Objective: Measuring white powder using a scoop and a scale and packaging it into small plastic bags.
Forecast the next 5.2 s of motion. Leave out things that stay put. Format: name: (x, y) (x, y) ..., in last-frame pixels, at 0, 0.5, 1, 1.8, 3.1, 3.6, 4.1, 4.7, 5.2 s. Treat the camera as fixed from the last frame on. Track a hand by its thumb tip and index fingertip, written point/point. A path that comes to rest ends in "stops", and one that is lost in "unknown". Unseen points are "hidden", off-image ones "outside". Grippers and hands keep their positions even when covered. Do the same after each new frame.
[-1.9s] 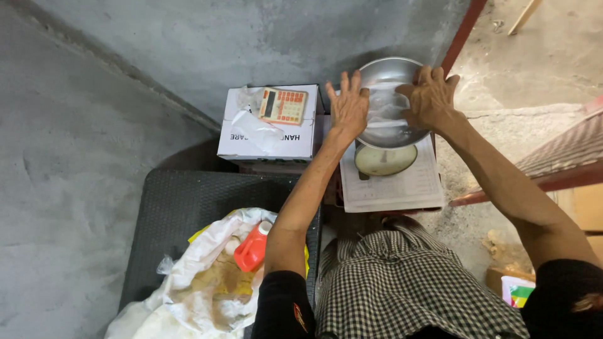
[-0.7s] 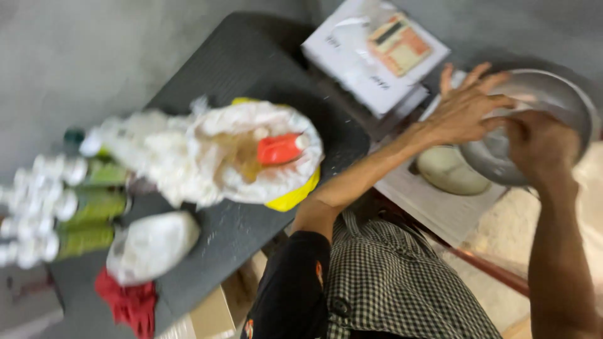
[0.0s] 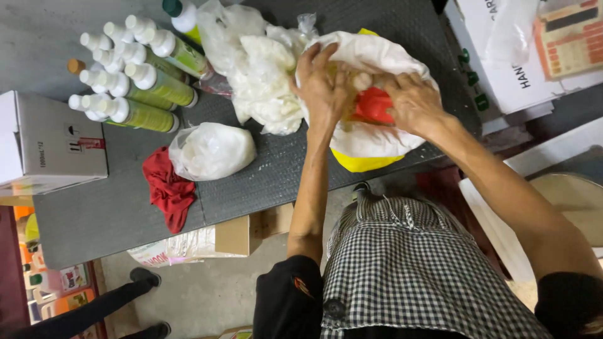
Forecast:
red plastic scoop: (375, 105) (400, 100) (386, 97) (366, 115) (381, 110) (383, 118) (380, 115) (381, 99) (408, 100)
white and yellow sack of powder: (369, 99) (364, 99) (362, 94) (368, 94) (369, 93) (372, 96) (387, 104) (385, 101) (387, 93)
left hand: (347, 69)/(340, 48) (325, 125)/(298, 97) (291, 125)/(300, 118) (320, 125)/(332, 119) (324, 101)/(322, 89) (320, 113)/(321, 95) (333, 110)/(341, 105) (337, 116)/(341, 111) (325, 70)/(327, 52)
right hand: (392, 111)/(387, 85) (394, 92)/(392, 93) (385, 95)/(377, 97) (372, 118)/(360, 106) (381, 112)/(388, 102) (390, 117)/(383, 105) (389, 112)/(383, 101) (387, 99)/(395, 87) (422, 109)/(434, 102)

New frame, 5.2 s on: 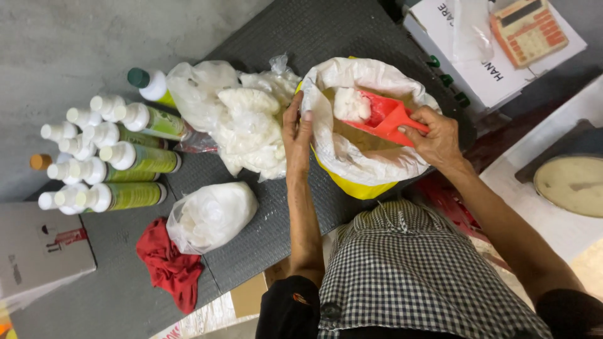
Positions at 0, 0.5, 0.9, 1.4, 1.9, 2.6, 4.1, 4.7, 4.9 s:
red plastic scoop: (382, 116) (381, 114) (381, 115) (384, 123) (415, 116) outside outside outside outside
white and yellow sack of powder: (367, 124) (376, 124) (358, 122) (359, 123) (330, 108) stops
left hand: (302, 113)/(299, 95) (330, 132)/(334, 111) (303, 121)/(294, 100) (300, 120)/(303, 91) (297, 102)/(290, 78) outside outside outside outside
right hand: (401, 128)/(410, 119) (394, 126)/(405, 117) (397, 128)/(408, 119) (401, 131)/(411, 122) (431, 130)/(445, 126) outside outside outside outside

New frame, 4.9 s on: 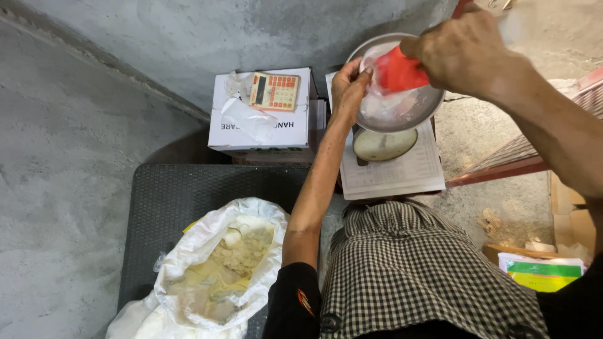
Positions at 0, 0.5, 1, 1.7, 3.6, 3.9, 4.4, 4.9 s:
red plastic scoop: (401, 70) (406, 64) (406, 72) (392, 80) (250, 187) (214, 245) (233, 250) (231, 268)
small clear plastic bag: (386, 90) (382, 79) (369, 78) (367, 91) hidden hidden hidden hidden
left hand: (370, 68)/(368, 58) (370, 75)/(358, 57) (352, 49)/(351, 32) (363, 94)/(351, 75) (225, 212)/(208, 206) (160, 298)/(146, 297) (245, 305)/(241, 304) (256, 296)/(249, 292)
right hand: (426, 52)/(420, 50) (424, 52)/(420, 47) (427, 60)/(422, 55) (412, 66)/(404, 61) (257, 188)/(256, 173) (221, 236)/(214, 238) (230, 245)/(230, 248) (236, 258)/(226, 263)

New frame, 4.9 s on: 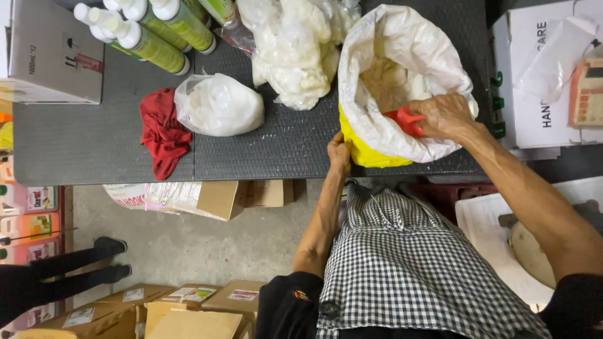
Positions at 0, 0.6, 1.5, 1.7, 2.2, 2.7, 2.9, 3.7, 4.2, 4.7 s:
red plastic scoop: (405, 121) (409, 119) (407, 116) (420, 114) (412, 109) (419, 100) (425, 88) (478, 105) outside outside
white and yellow sack of powder: (403, 89) (408, 95) (413, 98) (422, 101) (428, 99) (435, 96) (434, 94) (457, 89) stops
left hand: (352, 139)/(352, 129) (355, 133)/(356, 126) (353, 97)/(357, 93) (358, 95)/(363, 90) (367, 94)/(373, 91) (373, 100)/(378, 97) (367, 100)/(374, 93) (410, 50)/(412, 19) (516, 98)/(539, 66) outside
right hand: (422, 124)/(409, 111) (415, 124)/(418, 110) (423, 115)/(419, 109) (434, 115)/(430, 110) (434, 109)/(429, 106) (434, 105)/(436, 97) (435, 98)/(443, 92) (489, 131)/(506, 130) outside outside

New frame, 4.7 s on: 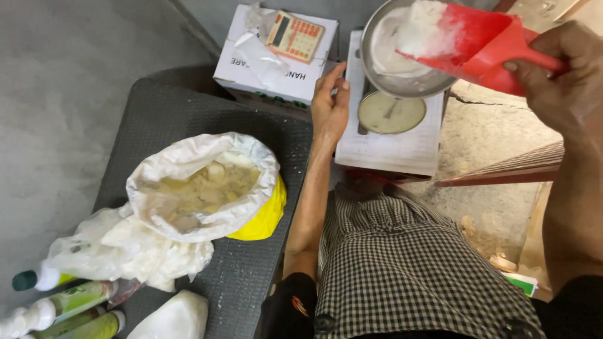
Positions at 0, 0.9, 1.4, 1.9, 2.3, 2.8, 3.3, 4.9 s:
red plastic scoop: (476, 47) (461, 13) (450, 1) (448, 16) (449, 20) (450, 12) outside (334, 85)
small clear plastic bag: (394, 47) (414, 29) (414, 25) (413, 29) (428, 29) (424, 38) (413, 27) hidden
left hand: (345, 84)/(342, 63) (389, 10)/(391, 4) (396, 0)/outside (399, 29)/(390, 25) (422, 19)/(427, 19) (434, 25)/(441, 14) (401, 16)/(400, 21) (250, 131)/(241, 124)
right hand: (520, 71)/(535, 72) outside outside (484, 2)/outside (470, 15)/outside outside outside (339, 93)/(345, 83)

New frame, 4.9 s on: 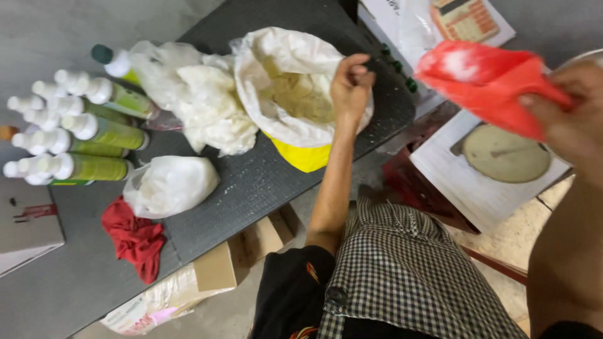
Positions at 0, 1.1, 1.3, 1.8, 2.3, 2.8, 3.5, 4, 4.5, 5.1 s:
red plastic scoop: (490, 87) (317, 109) (326, 112) stops
left hand: (369, 73)/(366, 59) (300, 75)/(298, 52) (328, 71)/(327, 51) (490, 59)/(502, 30) outside outside outside outside outside outside
right hand: (504, 102)/(519, 95) (324, 84)/(321, 72) (359, 92)/(356, 73) outside outside outside outside outside outside outside

